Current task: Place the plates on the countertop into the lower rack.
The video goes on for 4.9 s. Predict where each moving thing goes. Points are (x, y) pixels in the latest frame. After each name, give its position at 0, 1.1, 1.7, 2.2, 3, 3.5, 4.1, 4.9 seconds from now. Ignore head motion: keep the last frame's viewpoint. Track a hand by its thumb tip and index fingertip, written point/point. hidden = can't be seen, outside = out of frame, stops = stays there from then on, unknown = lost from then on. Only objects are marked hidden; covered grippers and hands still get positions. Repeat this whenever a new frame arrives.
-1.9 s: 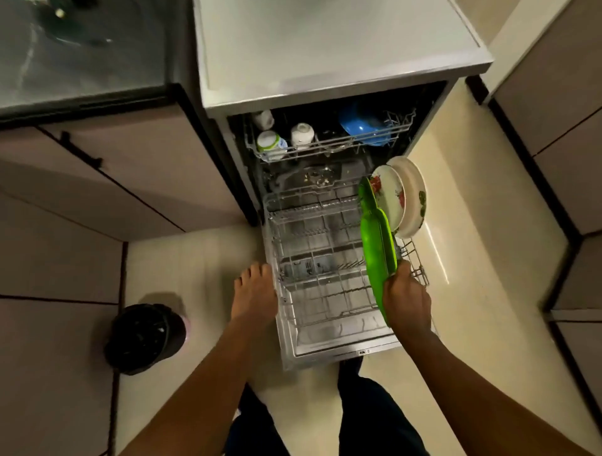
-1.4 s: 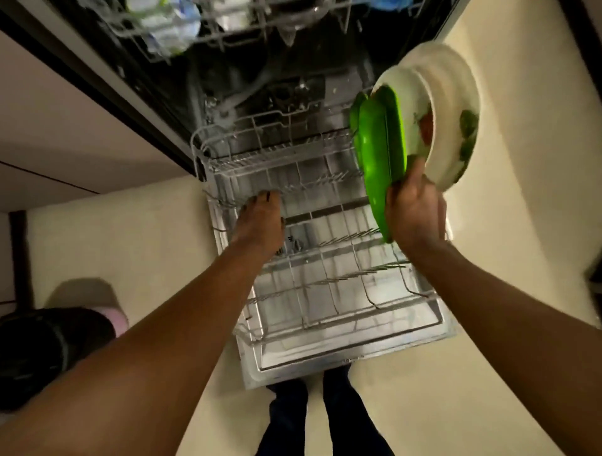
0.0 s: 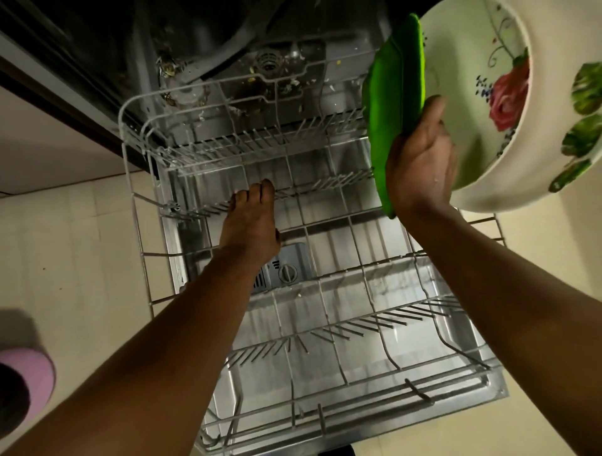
green leaf-shaped plate: (395, 108) (365, 127) (381, 131) (381, 131) hidden hidden hidden hidden
left hand: (277, 233)/(266, 178) (273, 237)/(266, 172) (171, 435)/(184, 332) unknown
right hand: (422, 122)/(420, 117) (365, 129)/(402, 93) outside/(359, 403) unknown

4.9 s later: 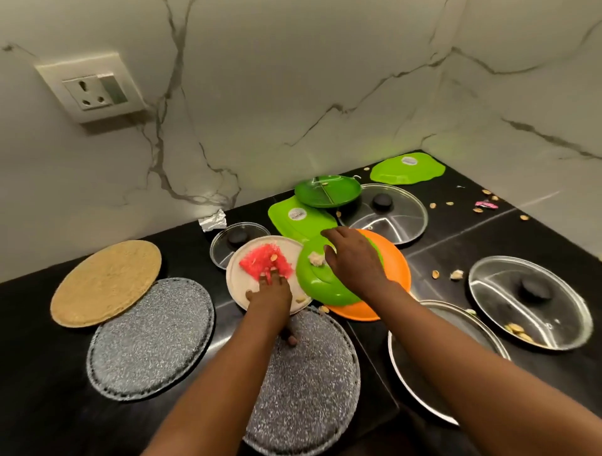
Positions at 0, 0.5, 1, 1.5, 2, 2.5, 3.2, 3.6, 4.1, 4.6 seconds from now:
green leaf-shaped plate: (299, 218) (299, 218) (299, 218) (294, 217) (292, 213) (280, 197) (292, 218) (346, 286) outside outside
crumpled red plastic: (264, 260) (264, 260) (264, 260) (264, 260) (264, 260) (264, 260) (249, 266) (261, 284) (279, 277) (279, 277)
small white crumpled scrap: (316, 259) (323, 248) (304, 266) (304, 266) (304, 266) (304, 266) (304, 266) (304, 266) (304, 266) hidden
left hand: (277, 309)/(279, 273) (279, 327)/(262, 274) (273, 325)/(248, 278) (282, 333)/(250, 276) (277, 326)/(250, 276) (282, 329)/(250, 276) (284, 316)/(266, 267) (282, 341)/(287, 300) outside outside
right hand: (328, 251)/(326, 237) (327, 241)/(336, 239) (295, 252)/(300, 225) (289, 248)/(298, 213) (294, 239)/(302, 209) (306, 206)/(297, 192) (321, 241)/(317, 222) (373, 325)/(377, 301) outside unknown

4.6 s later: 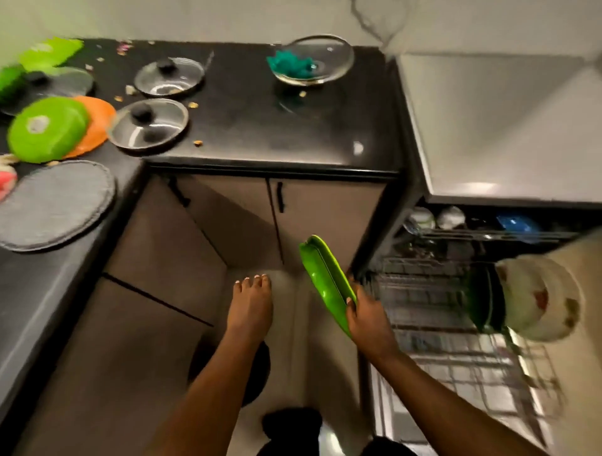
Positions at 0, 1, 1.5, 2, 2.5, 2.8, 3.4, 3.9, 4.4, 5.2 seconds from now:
green leaf-shaped plate: (328, 282) (597, 365) (513, 313) (490, 298) (475, 297) (476, 299) (487, 298) stops
left hand: (263, 295)/(264, 275) (455, 358)/(447, 334) (433, 322)/(428, 299) (428, 319)/(424, 303) (427, 320)/(424, 306) (427, 320)/(425, 304) (430, 329)/(427, 300) (441, 357)/(434, 344) (480, 348)/(475, 327) (345, 339)/(331, 307)
right hand: (350, 298)/(349, 289) (572, 393)/(572, 380) (510, 326)/(511, 317) (490, 304)/(486, 298) (475, 302)/(478, 292) (467, 299)/(475, 295) (457, 363)/(470, 348) (481, 397)/(484, 373) (543, 407)/(531, 378) (442, 362)/(434, 330)

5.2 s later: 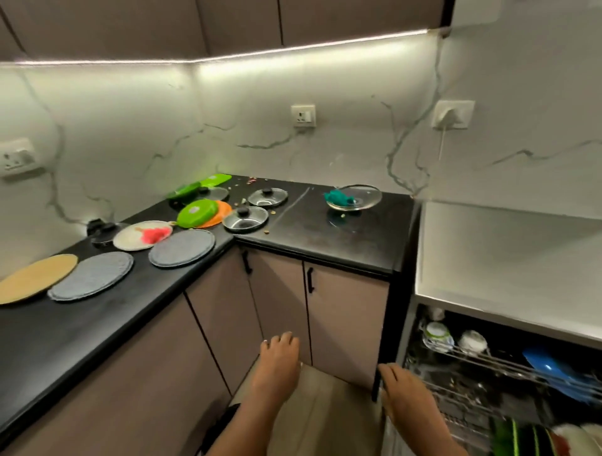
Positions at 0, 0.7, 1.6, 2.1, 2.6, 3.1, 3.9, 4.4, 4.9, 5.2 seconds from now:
green leaf-shaped plate: (215, 180) (215, 180) (215, 180) (215, 180) (215, 180) (212, 178) (234, 181) (247, 178) (235, 168) (253, 172)
left hand: (300, 357)/(299, 336) (223, 278)/(221, 269) (239, 220)/(235, 217) (219, 196)/(210, 188) (216, 201)/(207, 183) (213, 201)/(207, 184) (214, 204)/(207, 184) (215, 203)/(207, 184) (217, 199)/(217, 180) (224, 197)/(225, 189)
right hand: (386, 431)/(383, 395) (269, 308)/(269, 290) (268, 221)/(266, 218) (252, 195)/(249, 192) (234, 185)/(232, 182) (216, 182)/(213, 176) (225, 187)/(230, 178) (244, 181)/(240, 174) (244, 170)/(240, 165) (262, 179)/(253, 167)

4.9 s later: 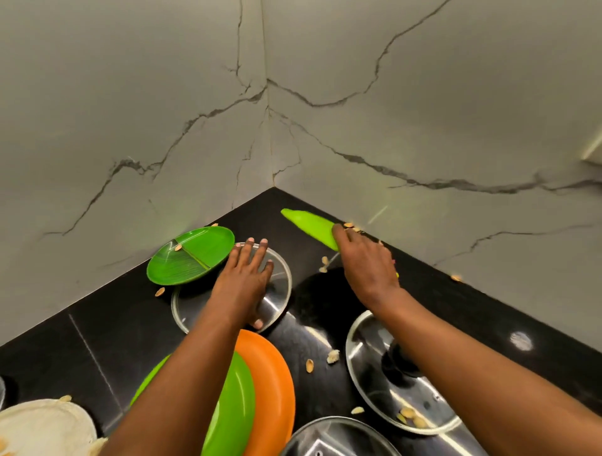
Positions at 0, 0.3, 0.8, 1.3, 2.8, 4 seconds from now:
green leaf-shaped plate: (325, 232) (387, 285) outside hidden hidden outside
left hand: (261, 316)/(272, 254) (282, 342)/(288, 313) outside outside unknown
right hand: (353, 251)/(341, 230) (413, 323)/(395, 280) outside unknown

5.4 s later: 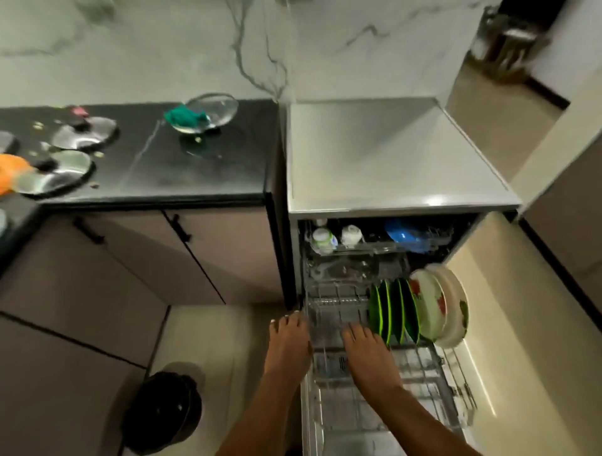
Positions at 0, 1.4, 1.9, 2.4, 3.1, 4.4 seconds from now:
large glass lid with black knob: (206, 113) (206, 113) (206, 113) (206, 113) (197, 107) (129, 76)
left hand: (308, 340)/(307, 314) outside (60, 237)/(53, 220) (149, 161)/(135, 151) (156, 166)/(142, 145) (155, 164)/(140, 143)
right hand: (365, 387)/(351, 348) (116, 333)/(105, 313) (152, 221)/(153, 216) (227, 142)/(225, 141) (211, 110)/(211, 101) (153, 76)/(136, 59)

